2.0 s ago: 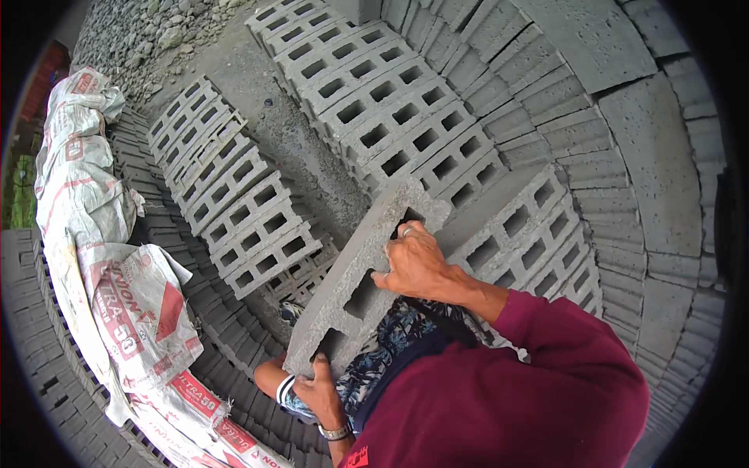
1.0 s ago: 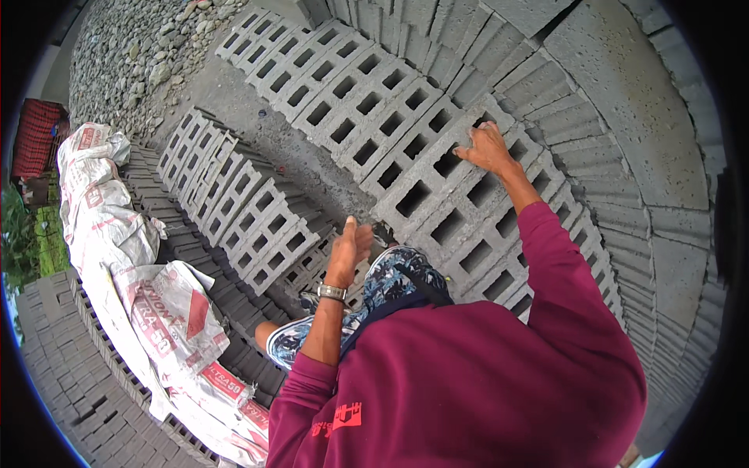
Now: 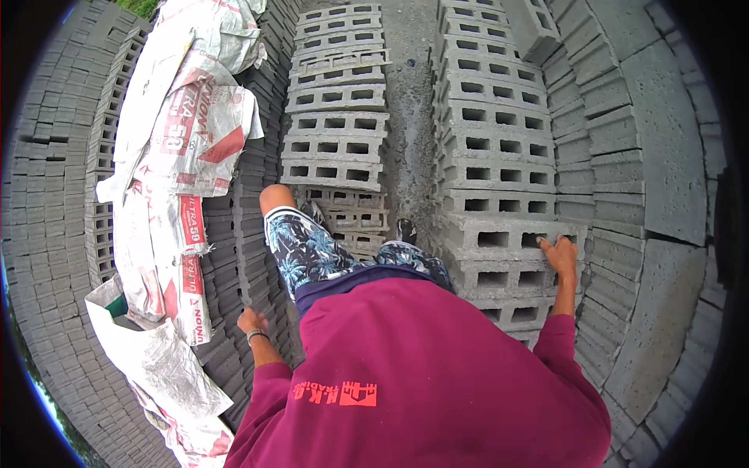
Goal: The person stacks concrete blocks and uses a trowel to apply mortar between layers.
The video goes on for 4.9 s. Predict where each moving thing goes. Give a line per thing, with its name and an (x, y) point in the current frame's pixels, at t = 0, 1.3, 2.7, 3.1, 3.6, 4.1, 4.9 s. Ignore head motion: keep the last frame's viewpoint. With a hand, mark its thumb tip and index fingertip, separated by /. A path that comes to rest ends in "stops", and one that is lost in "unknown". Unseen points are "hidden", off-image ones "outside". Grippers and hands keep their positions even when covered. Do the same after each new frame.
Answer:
gray hollow concrete block: (331, 174) (326, 186) (521, 204) (518, 194) stops
gray hollow concrete block: (332, 147) (332, 147) (332, 147) (332, 147) (329, 155) (335, 165) (416, 137)
left hand: (248, 304)/(254, 308) (284, 185)/(276, 190) (468, 209)/(444, 220) (405, 173)/(401, 180) (293, 153)/(278, 154) (293, 168)/(284, 174) (331, 159)/(320, 173)
right hand: (541, 243)/(559, 243) (333, 184)/(349, 192) (537, 213)/(550, 222) (537, 152)/(547, 161) (335, 155)/(353, 161) (344, 160)/(358, 166) (431, 137)/(450, 140)

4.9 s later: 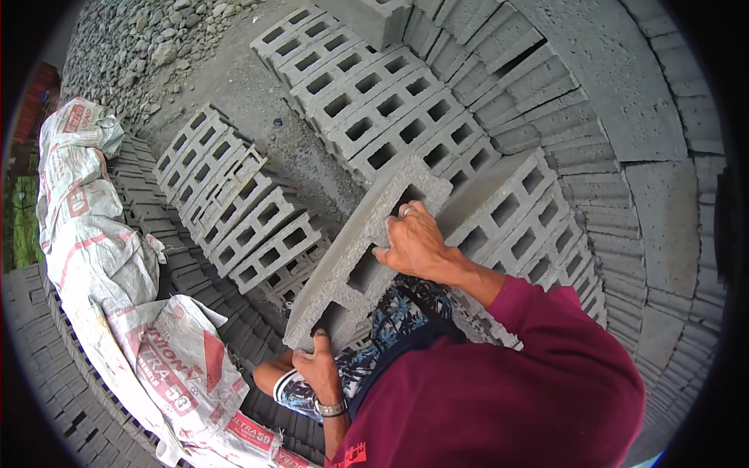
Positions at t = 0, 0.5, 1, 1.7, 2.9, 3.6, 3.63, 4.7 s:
gray hollow concrete block: (366, 257) (467, 187) (462, 193) (462, 193) (462, 193) (462, 193) (462, 193) (464, 184)
gray hollow concrete block: (274, 254) (274, 254) (274, 254) (276, 262) (405, 157) (441, 145) stops
left hand: (317, 332)/(317, 343) (424, 226)/(411, 254) (298, 270)/(302, 270) (254, 283)/(249, 287) (342, 220)/(331, 244) (382, 192)/(377, 203) (381, 199)/(378, 209) (430, 218)/(411, 239)
right hand: (380, 252)/(398, 237) (483, 178)/(500, 173) (456, 145)/(469, 139) (282, 257)/(300, 249) (429, 151)/(444, 148) (460, 133)/(472, 119) (465, 133)/(477, 121) (447, 199)/(468, 187)

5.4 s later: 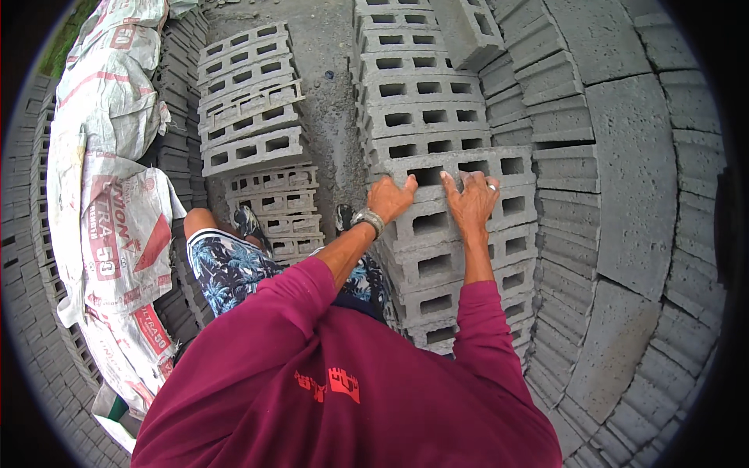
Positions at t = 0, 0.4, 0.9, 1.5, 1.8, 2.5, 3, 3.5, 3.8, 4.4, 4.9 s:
gray hollow concrete block: (250, 151) (250, 151) (250, 151) (252, 157) (256, 166) (264, 165) (332, 121) (448, 141) (451, 135) (422, 115) (422, 115)
left hand: (413, 178)/(389, 187) (317, 161)/(313, 158) (110, 219)/(119, 216) (210, 164)/(205, 168) (220, 174)/(212, 181) (219, 197)/(211, 213) (250, 169)/(228, 189) (389, 155)/(362, 174) (378, 151)/(354, 164) (171, 129)/(176, 138) (250, 148)/(248, 152)
right hand: (445, 178)/(464, 177) (448, 179)/(467, 178) (446, 173)/(464, 173) (268, 160)/(286, 158) (253, 161)/(274, 162) (280, 164)/(295, 164) (351, 126)/(370, 129) (464, 146)/(480, 152) (466, 143)/(482, 146) (407, 78)/(420, 78) (279, 118)/(278, 109)

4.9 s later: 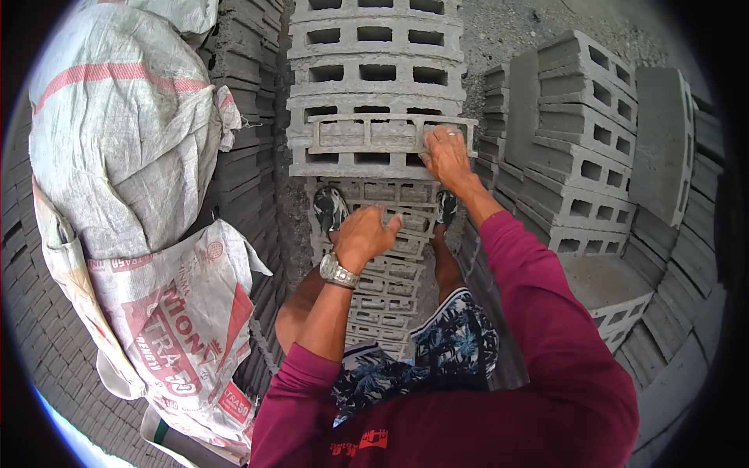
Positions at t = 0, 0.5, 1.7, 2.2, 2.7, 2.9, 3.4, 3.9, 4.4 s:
ladder-shaped cement-coated frame: (389, 133) (345, 71) (556, 90) (539, 129) (535, 133) (480, 122) (548, 126) (562, 121) (540, 122)
left hand: (395, 216)/(383, 207) (399, 182)/(378, 171) (407, 164)/(384, 162) (447, 169)/(422, 174) (422, 198)/(398, 205) (423, 200)/(398, 205) (455, 156)/(430, 150) (462, 130)/(439, 129) (466, 130)/(442, 128)
right hand: (430, 156)/(432, 141) (405, 107)/(439, 115) (515, 116)/(500, 136) (515, 144)/(495, 160) (508, 143)/(494, 157) (474, 153)/(463, 167) (524, 141)/(508, 157) (523, 151)/(510, 166) (511, 154)/(501, 166)

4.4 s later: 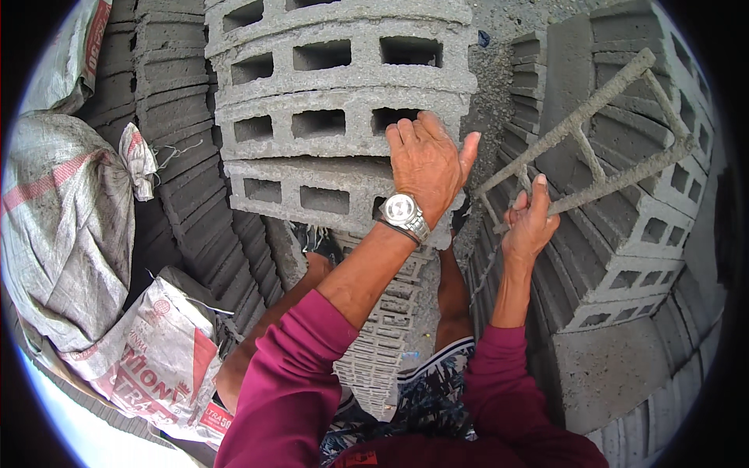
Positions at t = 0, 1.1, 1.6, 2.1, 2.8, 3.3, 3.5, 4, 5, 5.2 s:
gray hollow concrete block: (324, 123) (324, 123) (324, 123) (324, 123) (322, 124) (300, 138) (309, 135) (308, 136) (334, 131) (317, 133)
ladder-shaped cement-coated frame: (597, 140) outside hidden outside (678, 95) (600, 86) (505, 66) (516, 50) hidden hidden
left hand: (472, 135)/(432, 132) (468, 127)/(442, 128) (464, 127)/(439, 130) (465, 126)/(438, 128) (454, 129)/(427, 135) (416, 149)/(370, 175) (420, 150)/(375, 173) (422, 154)/(378, 176) (460, 147)/(430, 138) (478, 61)/(434, 46)

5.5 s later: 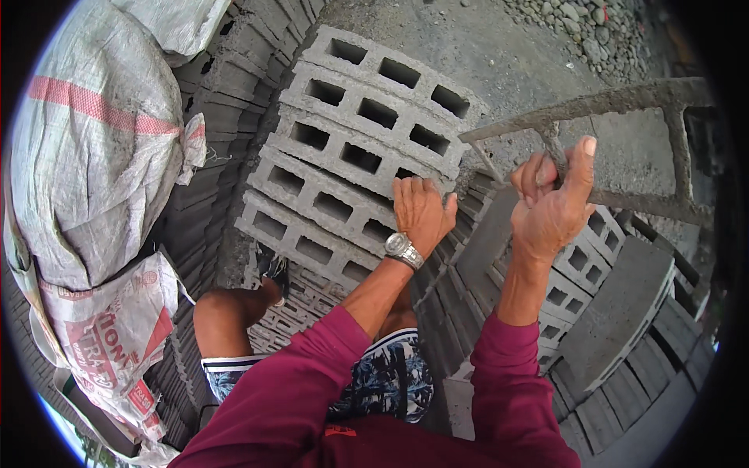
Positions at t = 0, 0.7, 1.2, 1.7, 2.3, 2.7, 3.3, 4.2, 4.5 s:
ladder-shaped cement-coated frame: (597, 146) (443, 38) (466, 42) (457, 49) (363, 42) (286, 9) (258, 22) (293, 33) (356, 6)
left hand: (455, 198)/(431, 187) (450, 199)/(436, 199) (450, 195)/(438, 196) (451, 196)/(443, 200) (452, 189)/(444, 192) (448, 199)/(442, 201) stops
right hand: (591, 144)/(558, 165) (429, 113)/(428, 144) (442, 127)/(440, 152) (419, 132)/(423, 159) (346, 73)/(354, 114) outside/(325, 74) (258, 41)/(289, 89) (280, 82)/(300, 104) (337, 64)/(348, 95)

